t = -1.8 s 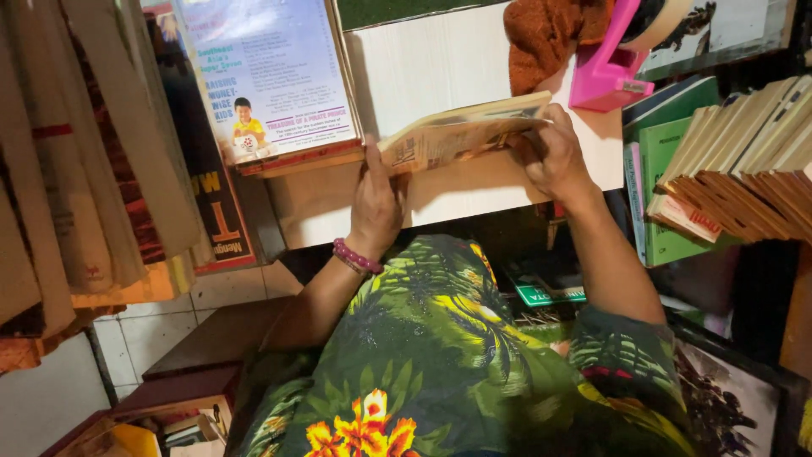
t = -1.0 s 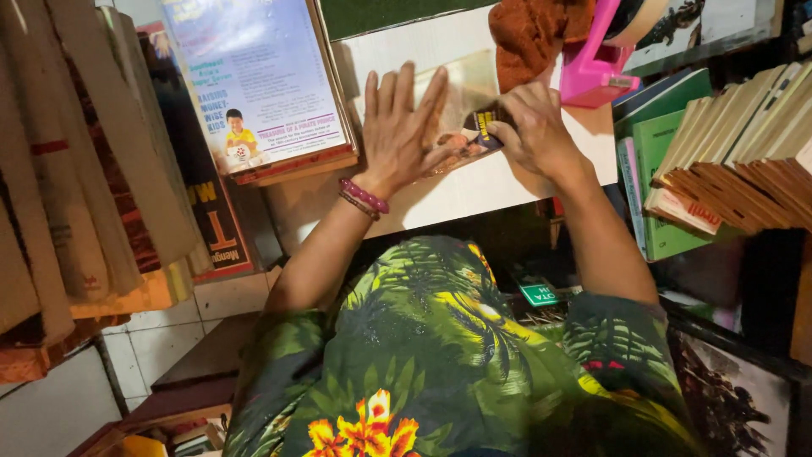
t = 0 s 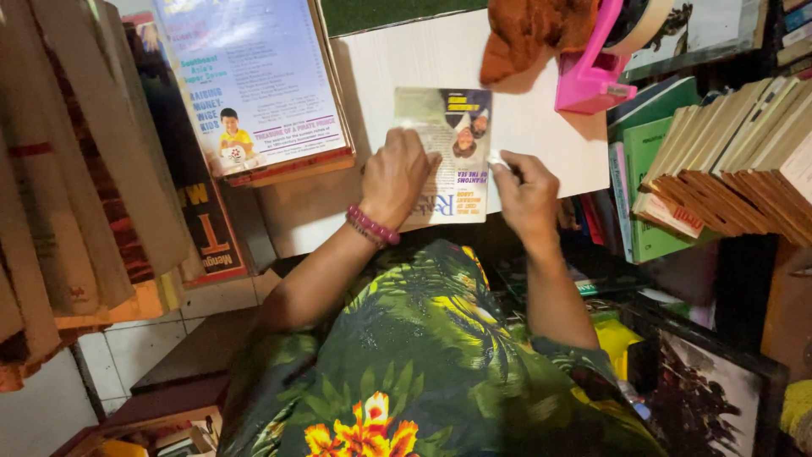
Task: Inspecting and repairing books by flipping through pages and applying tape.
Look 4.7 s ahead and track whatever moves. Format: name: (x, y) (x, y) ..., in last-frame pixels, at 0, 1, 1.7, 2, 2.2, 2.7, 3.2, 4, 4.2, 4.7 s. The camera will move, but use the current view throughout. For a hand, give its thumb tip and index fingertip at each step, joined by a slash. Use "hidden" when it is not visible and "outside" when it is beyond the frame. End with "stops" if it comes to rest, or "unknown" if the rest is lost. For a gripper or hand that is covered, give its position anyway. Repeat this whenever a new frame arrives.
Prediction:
Reader's Digest with woman and child cover: (441, 155) (406, 140) (406, 139) (403, 142) (407, 141) (398, 135) (402, 129) (436, 143) (441, 109) (422, 128)
small crumpled white tissue: (496, 160) (477, 174) (446, 93) (457, 143) (454, 139) (448, 130) (462, 172) (518, 168) (520, 165) (474, 183)
left hand: (434, 162)/(409, 153) (441, 179)/(427, 120) (444, 177)/(424, 116) (441, 181)/(422, 119) (438, 176)/(420, 118) (441, 177)/(420, 115) (438, 171)/(419, 104) (453, 89)/(452, 75) (476, 98)/(492, 87) (437, 171)/(426, 126)
right hand: (498, 168)/(502, 157) (474, 182)/(475, 171) (438, 107)/(450, 108) (446, 144)/(455, 147) (429, 55)/(437, 64) (443, 139)/(455, 141) (459, 179)/(466, 179) (525, 162)/(529, 160) (529, 164)/(529, 165) (476, 190)/(477, 179)

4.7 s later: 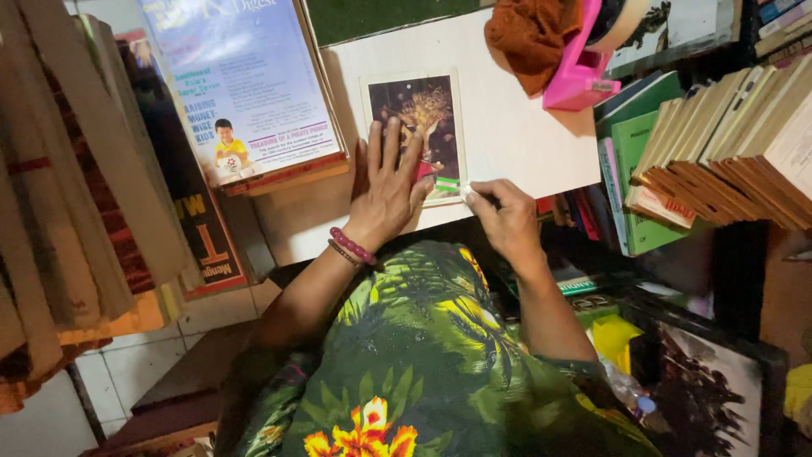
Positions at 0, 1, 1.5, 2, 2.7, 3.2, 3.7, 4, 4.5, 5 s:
small crumpled white tissue: (467, 192) (446, 94) (458, 201) (457, 182) (458, 179) (443, 92) (517, 148) stops
left hand: (430, 181)/(417, 138) (427, 189)/(414, 143) (429, 186)/(415, 140) (427, 181)/(412, 137) (427, 181)/(412, 136) (428, 181)/(411, 134) (429, 188)/(412, 138) (427, 186)/(408, 138) (443, 207)/(419, 141) (392, 172)/(393, 127)
right hand: (469, 198)/(470, 188) (448, 93)/(452, 96) (463, 203)/(467, 202) (463, 183)/(467, 185) (463, 186)/(469, 193) (445, 95)/(458, 101) (515, 154)/(515, 140) (455, 165)/(464, 133) (462, 150)/(462, 127) (448, 162)/(484, 111)

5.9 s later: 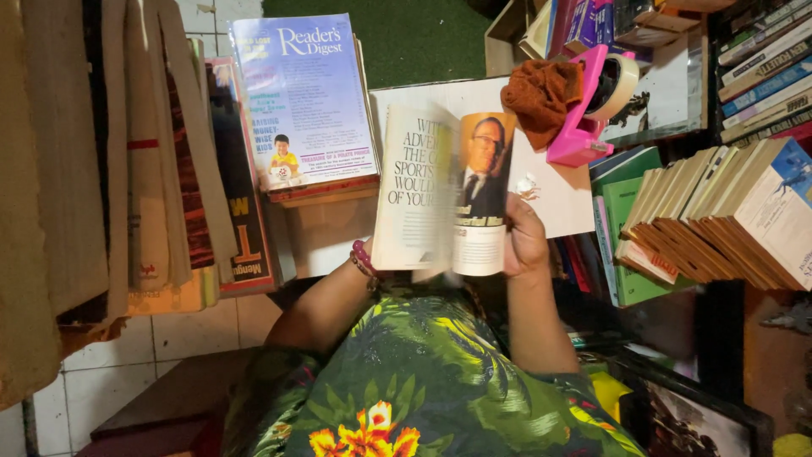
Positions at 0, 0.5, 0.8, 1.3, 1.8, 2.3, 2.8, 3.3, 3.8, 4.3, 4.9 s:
Reader's Digest with woman and child cover: (447, 190) (487, 185) (440, 149) (304, 94) (294, 100) stops
Reader's Digest with blue stripe cover: (777, 209) (777, 209) (777, 209) (777, 209) (777, 209) (767, 216) (728, 234) (561, 158) (452, 161) (455, 152) (454, 150)
rust-brown cloth: (540, 99) (540, 99) (540, 99) (540, 99) (540, 99) (540, 99) (540, 99) (540, 99) (536, 88) (482, 132) (474, 151)
left hand: (415, 186)/(453, 157) (459, 209)/(439, 140) (441, 198)/(410, 121) (366, 140)/(325, 106) (563, 197)/(579, 134) (655, 244)/(681, 192) (654, 188)/(639, 161) (491, 208)/(470, 162) (420, 215)/(403, 171) (428, 208)/(409, 162) (432, 207)/(412, 170)
right hand: (504, 200)/(490, 197) (539, 189)/(527, 186) (497, 162)/(493, 132) (362, 135)/(377, 83) (665, 223)/(712, 207) (692, 205)/(716, 200) (665, 246)/(657, 246) (556, 211)/(554, 218) (517, 121)/(532, 80) (483, 158)/(487, 115) (440, 200)/(446, 162)

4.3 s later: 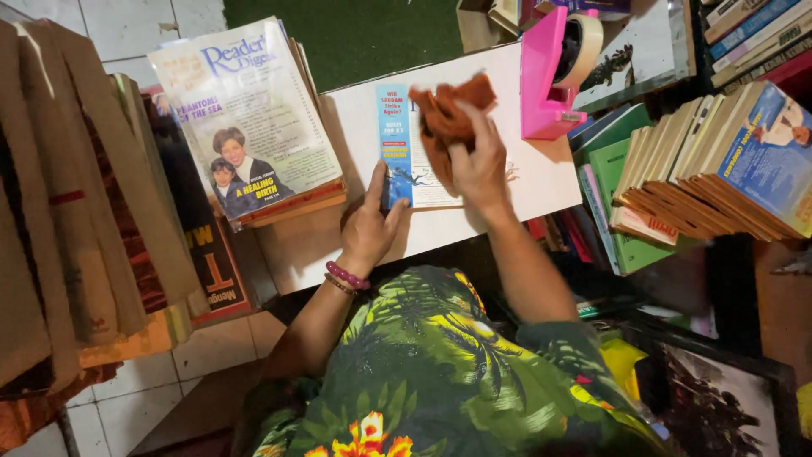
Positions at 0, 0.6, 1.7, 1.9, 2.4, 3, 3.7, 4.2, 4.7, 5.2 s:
rust-brown cloth: (450, 121) (446, 139) (455, 150) (470, 117) (440, 109) (443, 93) (424, 159) (406, 163) (388, 158) (387, 157)
left hand: (409, 204)/(383, 161) (412, 203)/(388, 167) (410, 205)/(387, 169) (409, 205)/(385, 169) (413, 207)/(388, 168) (411, 206)/(386, 170) (413, 207)/(378, 168) (412, 208)/(375, 165) (407, 205)/(370, 176) (408, 208)/(378, 188)
right hand: (456, 147)/(452, 103) (420, 194)/(420, 156) (442, 170)/(431, 135) (486, 105)/(496, 71) (444, 133)/(450, 92) (442, 116)/(451, 82) (431, 188)/(428, 145) (424, 192)/(404, 150) (400, 181)/(387, 146) (397, 181)/(389, 142)

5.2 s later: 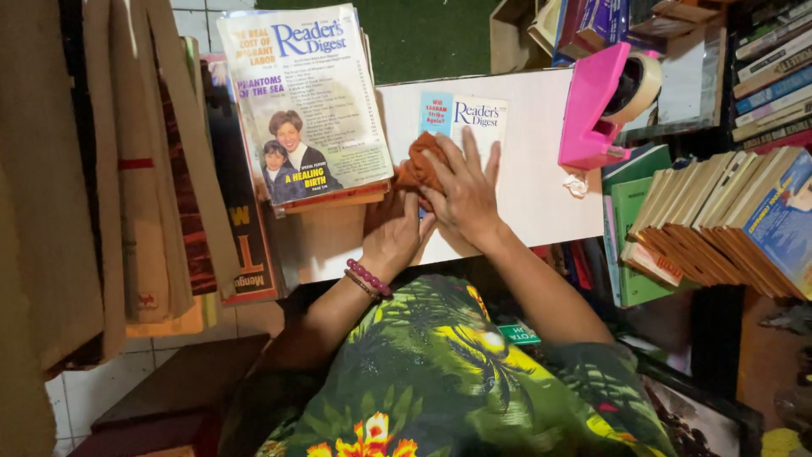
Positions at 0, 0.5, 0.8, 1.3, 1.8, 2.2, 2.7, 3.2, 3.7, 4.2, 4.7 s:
rust-brown cloth: (422, 165) (491, 109) (413, 108) (419, 121) (446, 115) (438, 160) (455, 153) (469, 152) (466, 148) (479, 149) (473, 190)
left hand: (434, 219)/(406, 194) (441, 213)/(418, 171) (438, 215)/(416, 174) (438, 216)/(417, 173) (442, 216)/(414, 169) (444, 216)/(413, 168) (445, 218)/(405, 169) (443, 217)/(413, 171) (445, 217)/(407, 165) (445, 218)/(416, 168) (437, 221)/(408, 165)
right hand: (427, 190)/(427, 150) (486, 118)/(504, 100) (409, 124)/(422, 92) (418, 139)/(427, 106) (449, 138)/(450, 88) (433, 173)/(424, 143) (463, 164)/(451, 131) (467, 165)/(462, 148) (468, 165)/(460, 134) (478, 159)/(476, 129) (467, 213)/(457, 183)

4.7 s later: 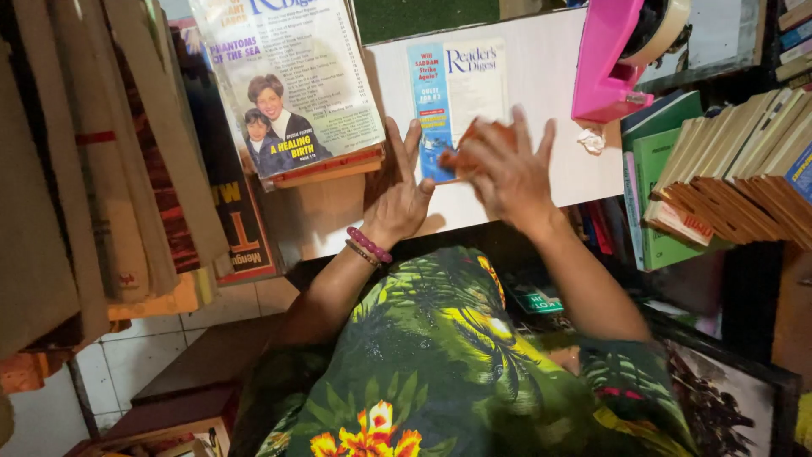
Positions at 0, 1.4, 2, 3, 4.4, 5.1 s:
Reader's Digest with blue stripe cover: (461, 110) (457, 106) (451, 106) (457, 108) (473, 127) (479, 125)
rust-brown cloth: (477, 149) (472, 81) (478, 64) (490, 148) (474, 138) (476, 136)
left hand: (439, 183)/(405, 125) (446, 177)/(425, 131) (443, 176)/(433, 135) (442, 174)/(418, 130) (446, 189)/(446, 185) (452, 197)/(444, 197)
right hand: (472, 174)/(459, 142) (441, 93)/(447, 108) (471, 80)/(474, 53) (484, 151)/(497, 117) (447, 191)/(436, 161) (443, 214)/(431, 169)

